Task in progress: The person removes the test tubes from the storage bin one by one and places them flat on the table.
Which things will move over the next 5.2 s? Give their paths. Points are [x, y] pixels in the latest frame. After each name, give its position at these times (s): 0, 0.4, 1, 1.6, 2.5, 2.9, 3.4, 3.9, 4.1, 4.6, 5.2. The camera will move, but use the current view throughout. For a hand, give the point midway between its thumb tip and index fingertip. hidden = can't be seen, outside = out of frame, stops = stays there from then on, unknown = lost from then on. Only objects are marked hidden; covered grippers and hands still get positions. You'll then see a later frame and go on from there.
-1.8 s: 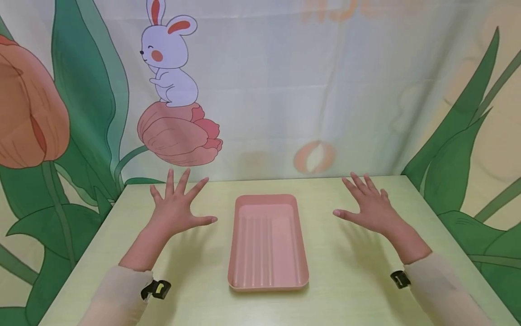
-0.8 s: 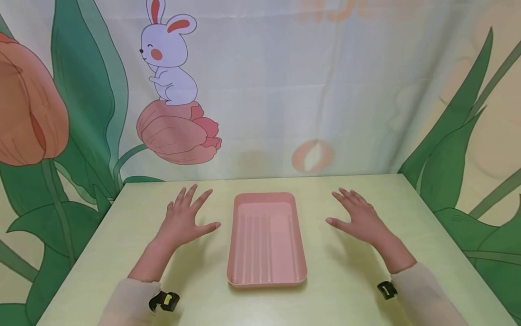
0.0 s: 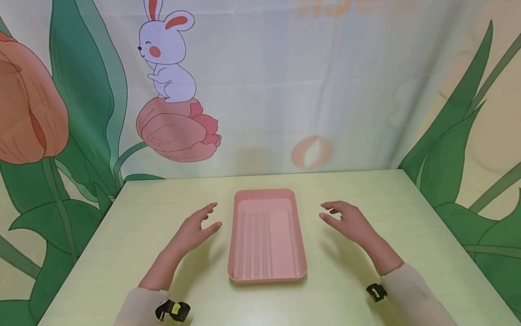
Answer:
left hand: [218, 207] [220, 209] [225, 212] [225, 216] [230, 222] stops
right hand: [309, 205] [304, 205] [300, 199] [296, 195] [284, 201] [282, 204] [281, 204] [277, 207] [276, 208] [272, 211] [270, 218]

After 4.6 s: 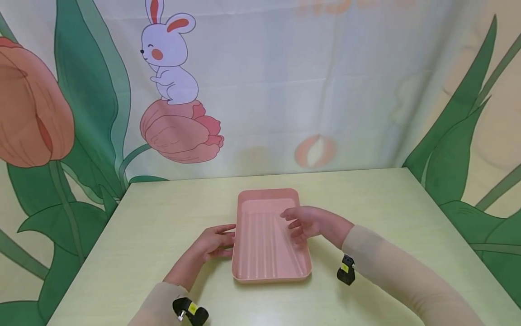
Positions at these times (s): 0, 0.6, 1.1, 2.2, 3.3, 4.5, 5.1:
clear glass test tube: [288, 243] [288, 243] [288, 243] [284, 244] [286, 235] [300, 216] [312, 216]
right hand: [275, 211] [273, 217] [272, 221] [273, 224] [275, 215] [288, 196] [297, 196]

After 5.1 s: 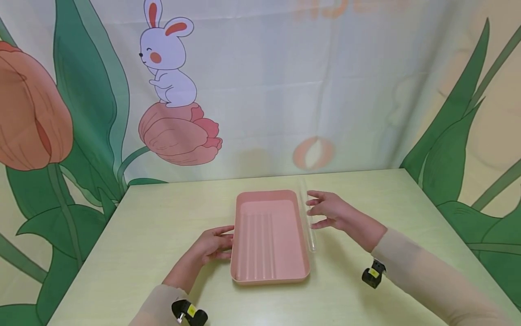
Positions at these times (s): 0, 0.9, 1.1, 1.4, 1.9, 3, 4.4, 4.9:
clear glass test tube: [308, 216] [318, 223] [318, 226] [318, 229] [318, 233] [320, 236] [314, 235] [314, 235]
right hand: [296, 198] [305, 205] [306, 208] [306, 211] [306, 214] [306, 218] [308, 213] [316, 203]

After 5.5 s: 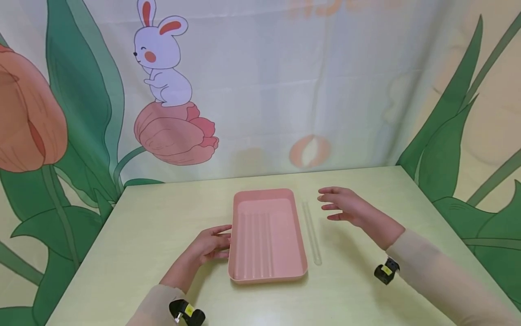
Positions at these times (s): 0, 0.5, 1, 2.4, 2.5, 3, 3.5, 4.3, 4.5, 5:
right hand: [307, 191] [289, 192] [273, 196] [262, 216] [262, 217] [260, 221] stops

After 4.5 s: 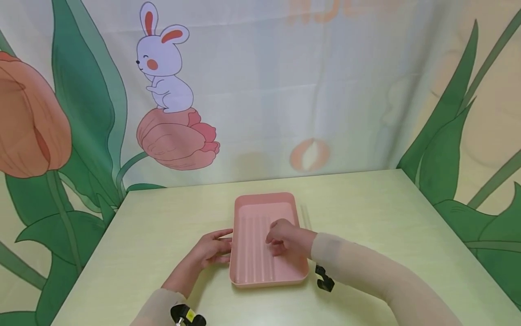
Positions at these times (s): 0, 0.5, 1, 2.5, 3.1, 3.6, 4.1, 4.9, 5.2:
clear glass test tube: [269, 248] [269, 246] [270, 239] [288, 218] [302, 215] [311, 218] [318, 224] [320, 232] [320, 234]
right hand: [262, 228] [262, 225] [262, 218] [277, 197] [290, 195] [297, 198] [303, 205] [306, 211] [306, 213]

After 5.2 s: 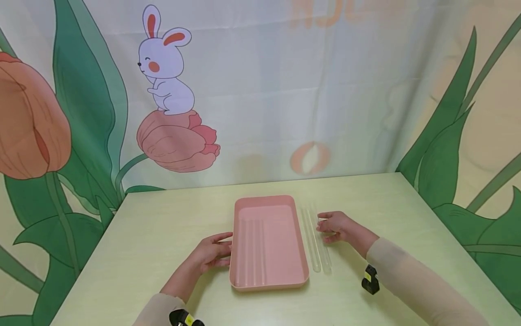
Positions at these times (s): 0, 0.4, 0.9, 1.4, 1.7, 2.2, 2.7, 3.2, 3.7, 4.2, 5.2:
right hand: [306, 216] [305, 218] [305, 218] [304, 218] [304, 218] [303, 218] [307, 211] [307, 195] [301, 181] [284, 188] [260, 211]

